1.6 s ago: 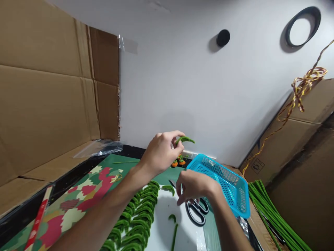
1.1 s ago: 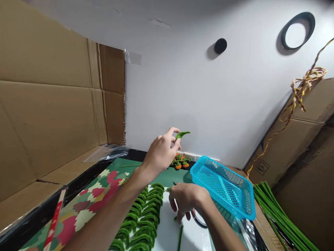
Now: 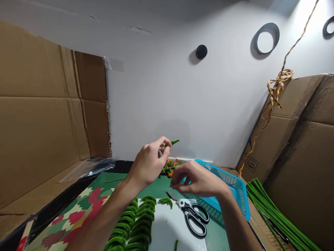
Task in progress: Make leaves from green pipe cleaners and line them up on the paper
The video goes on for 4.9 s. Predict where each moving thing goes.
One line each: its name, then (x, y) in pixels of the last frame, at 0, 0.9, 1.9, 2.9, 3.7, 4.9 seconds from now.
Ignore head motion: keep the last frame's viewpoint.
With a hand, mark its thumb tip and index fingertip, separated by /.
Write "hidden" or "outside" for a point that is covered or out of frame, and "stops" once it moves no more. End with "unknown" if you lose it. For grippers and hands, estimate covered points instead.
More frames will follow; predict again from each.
curved green pipe-cleaner leaf: (173, 143) (185, 142) (186, 147) (176, 149) (178, 151) hidden
left hand: (170, 148)/(171, 149) (184, 159)/(183, 155) (182, 148)/(181, 155) (179, 153)/(173, 160) (184, 153)/(186, 149) unknown
right hand: (177, 190)/(175, 191) (187, 154)/(184, 154) (188, 152)/(185, 139) (184, 154)/(180, 157) (189, 153)/(184, 156) (199, 151)/(200, 160)

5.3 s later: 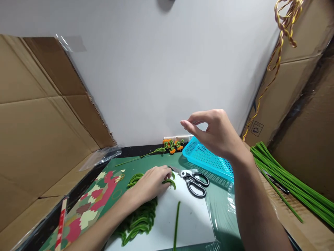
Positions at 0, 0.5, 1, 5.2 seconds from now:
curved green pipe-cleaner leaf: (170, 182) (170, 174) (168, 173) (167, 181)
left hand: (167, 181)/(169, 182) (167, 175)/(171, 170) (166, 174)/(168, 172) (164, 211)/(159, 222)
right hand: (183, 122)/(191, 135) (185, 120)/(193, 132) (187, 121)/(196, 135) (271, 170)/(268, 172)

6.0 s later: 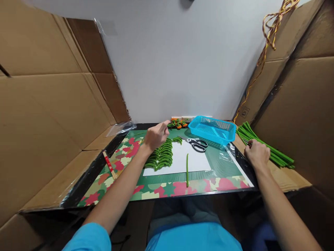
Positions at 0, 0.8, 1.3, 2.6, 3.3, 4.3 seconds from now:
green pipe-cleaner length: (187, 170) (177, 158) (181, 139) stops
left hand: (171, 132)/(170, 127) (176, 144)/(178, 145) (180, 141)/(179, 140) (173, 136)/(168, 144) (172, 136)/(168, 143) (170, 134)/(166, 142)
right hand: (248, 145)/(248, 143) (185, 149)/(185, 152) (194, 138)/(191, 139) (192, 142)/(190, 144) (194, 141)/(191, 141) (193, 142)/(193, 149)

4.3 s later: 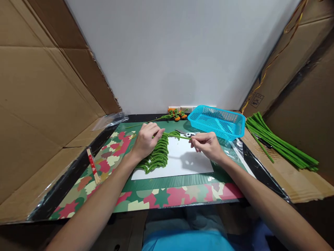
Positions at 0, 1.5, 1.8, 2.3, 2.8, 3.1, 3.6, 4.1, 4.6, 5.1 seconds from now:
green pipe-cleaner length: (177, 137) (173, 139) (172, 139) (172, 137) (174, 135) (174, 136) (165, 135) (154, 128) (155, 128) (170, 139)
left hand: (164, 129)/(158, 139) (162, 128)/(155, 139) (163, 129)/(157, 139) (161, 127)/(156, 138) (163, 127)/(158, 138) (160, 126)/(156, 137) (170, 134)/(170, 137) (160, 126)/(164, 134) (160, 127)/(164, 122) (175, 138)/(182, 137)
right hand: (192, 140)/(192, 149) (186, 143)/(188, 154) (184, 144)/(186, 152) (185, 142)/(186, 149) (188, 139)/(189, 146) (188, 143)/(188, 149) (182, 147)/(181, 152) (198, 136)/(195, 134) (191, 139)/(187, 138) (186, 150)/(177, 151)

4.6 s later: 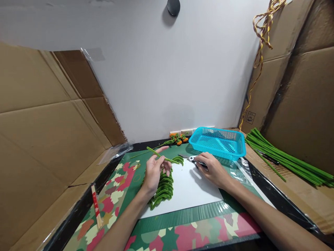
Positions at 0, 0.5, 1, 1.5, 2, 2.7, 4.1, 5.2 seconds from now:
green pipe-cleaner length: (162, 157) (177, 167) (178, 164) (180, 171) (183, 169) (183, 167) (184, 168) (187, 167)
left hand: (166, 155)/(170, 149) (181, 165)/(188, 163) (175, 159)/(181, 169) (181, 167)/(177, 173) (179, 165)/(181, 167) (183, 169)/(179, 172) (184, 171)/(180, 172) (182, 164)/(182, 175)
right hand: (198, 164)/(193, 163) (193, 177)/(184, 179) (195, 164)/(191, 164) (188, 180)/(185, 175) (191, 172)/(188, 173) (190, 170)/(188, 170) (191, 170)/(188, 170) (193, 171)/(190, 165)

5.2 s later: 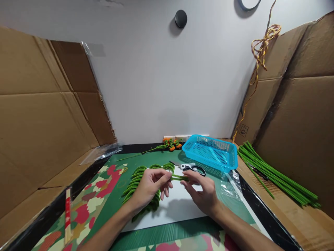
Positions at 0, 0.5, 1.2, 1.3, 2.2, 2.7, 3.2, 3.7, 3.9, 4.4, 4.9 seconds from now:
green pipe-cleaner length: (178, 178) (180, 177) (182, 176) (182, 176) (180, 177) (176, 178) (160, 168) (158, 168) (158, 168) (157, 165) (160, 166)
left hand: (174, 174)/(172, 186) (175, 174)/(172, 183) (179, 181)/(178, 177) (179, 183)/(177, 170) (175, 179)/(174, 177) (178, 179)/(176, 173) (161, 160)/(161, 165) (161, 161)/(165, 164) (160, 161)/(165, 167) (159, 162)/(159, 171) (162, 163)/(161, 174)
right hand: (185, 182)/(182, 175) (183, 181)/(182, 179) (189, 176)/(190, 184) (189, 173)/(191, 183) (186, 175)/(185, 186) (181, 184)/(180, 194) (195, 173)/(193, 170) (198, 176)/(199, 173) (194, 172)/(199, 165) (192, 178)/(189, 161) (192, 178)/(188, 165)

